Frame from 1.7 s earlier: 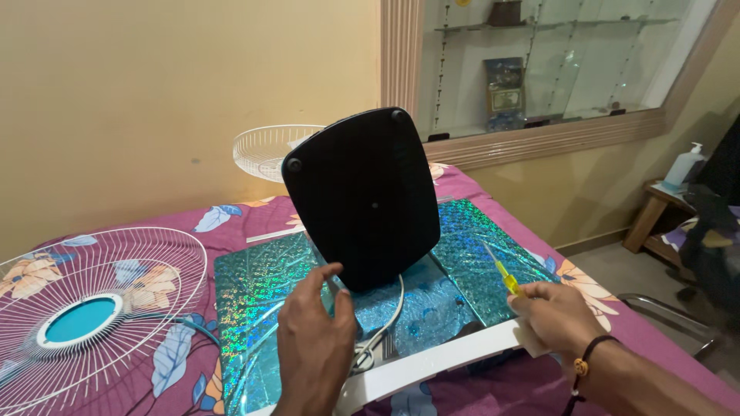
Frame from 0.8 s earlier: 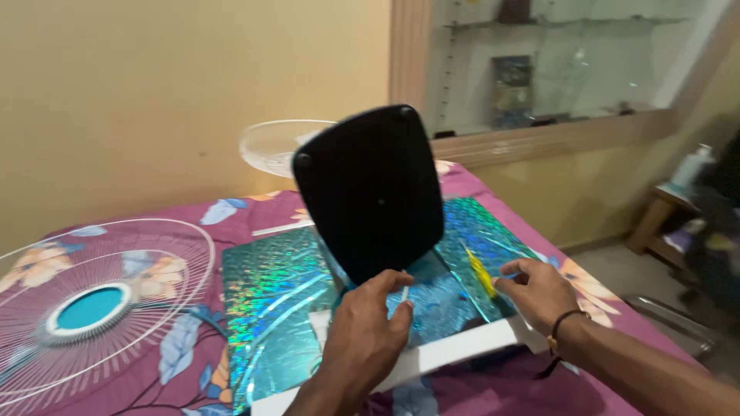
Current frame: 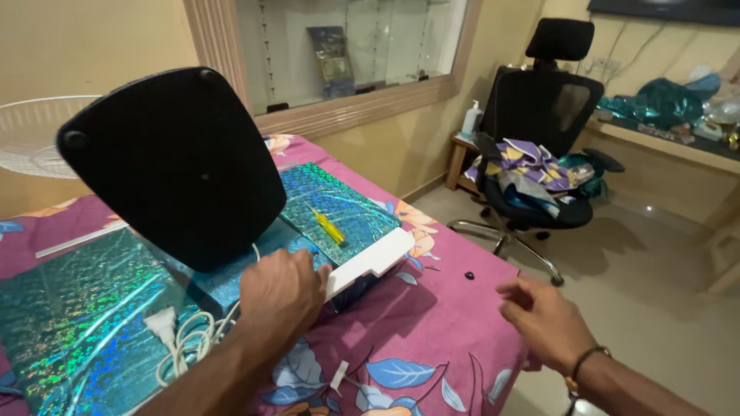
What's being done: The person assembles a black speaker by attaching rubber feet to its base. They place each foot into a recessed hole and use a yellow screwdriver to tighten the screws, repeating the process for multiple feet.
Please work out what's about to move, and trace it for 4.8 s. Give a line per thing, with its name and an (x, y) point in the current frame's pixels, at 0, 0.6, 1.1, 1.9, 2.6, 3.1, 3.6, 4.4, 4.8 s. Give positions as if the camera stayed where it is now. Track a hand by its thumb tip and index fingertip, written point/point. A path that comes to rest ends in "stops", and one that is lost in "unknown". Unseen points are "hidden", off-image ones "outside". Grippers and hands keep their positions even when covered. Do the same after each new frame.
black rubber foot: (469, 275) (469, 275) (469, 275) (448, 243) (428, 213) (370, 205) (370, 205) hidden hidden
left hand: (325, 271)/(301, 282) (336, 263)/(307, 264) (398, 257)/(392, 245) (432, 227)/(426, 217) (440, 211)/(435, 206) (379, 204)/(372, 200) (375, 209)/(365, 200) (379, 206)/(367, 205) (393, 204)/(379, 200)
right hand: (504, 307)/(505, 296) (494, 283)/(493, 268) (474, 273)/(464, 259) (457, 260)/(459, 263) (435, 211)/(433, 219) (430, 231)/(428, 232) (420, 252)/(417, 250) (432, 227)/(429, 229) (432, 178)/(427, 178)

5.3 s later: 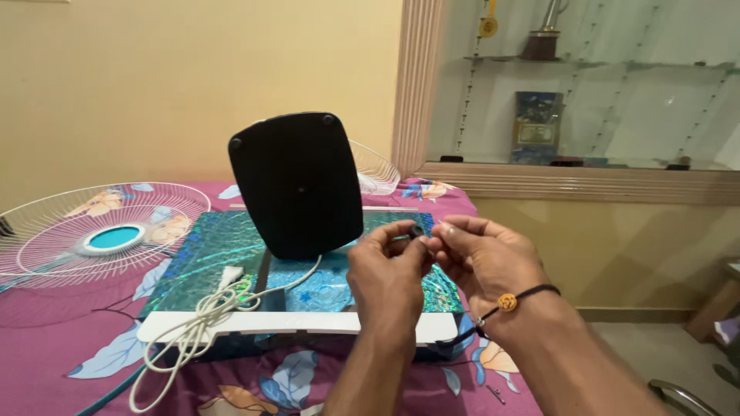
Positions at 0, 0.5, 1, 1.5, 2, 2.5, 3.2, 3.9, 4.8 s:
black rubber foot: (416, 232) (400, 210) (416, 171) (436, 176) (380, 180) (316, 177) (299, 187) (298, 234) (334, 227)
small metal screw: hidden hidden (421, 172) hidden hidden hidden (300, 184) hidden hidden
left hand: (423, 238)/(415, 226) (409, 214)/(405, 203) (424, 178)/(421, 163) (450, 186)/(442, 167) (367, 166)/(385, 176) (302, 166)/(302, 169) (288, 178)/(284, 180) (294, 226)/(285, 224) (258, 240)/(248, 233)
right hand: (450, 228)/(448, 225) (421, 200)/(418, 197) (432, 175)/(429, 175) (451, 178)/(451, 175) (395, 183)/(387, 179) (326, 182)/(321, 180) (312, 196)/(312, 195) (297, 234)/(296, 231) (336, 228)/(336, 236)

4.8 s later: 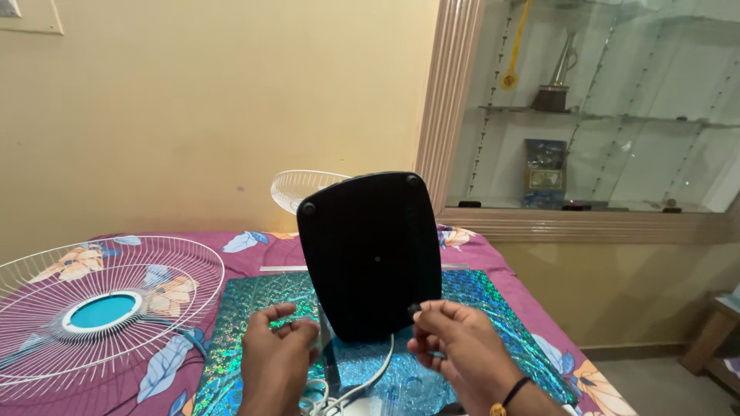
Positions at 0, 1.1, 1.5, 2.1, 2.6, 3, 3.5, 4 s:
black rubber foot: (414, 310) (402, 311) (386, 296) (363, 297) (371, 300) stops
table fan body with black base: (371, 255) (377, 233) (375, 225) (365, 209) (380, 210) stops
left hand: (312, 324)/(292, 312) (343, 263)/(344, 284) (337, 254)/(363, 278) (330, 245)/(358, 260) (344, 247)/(371, 265) (342, 247)/(368, 261) (342, 245)/(369, 259) (349, 246)/(371, 267)
right hand: (418, 312)/(417, 321) (400, 307)/(402, 316) (387, 296)/(386, 302) (367, 302)/(368, 300) (374, 304)/(377, 305) (372, 299)/(375, 306) (370, 298)/(375, 299) (374, 295)/(368, 301)

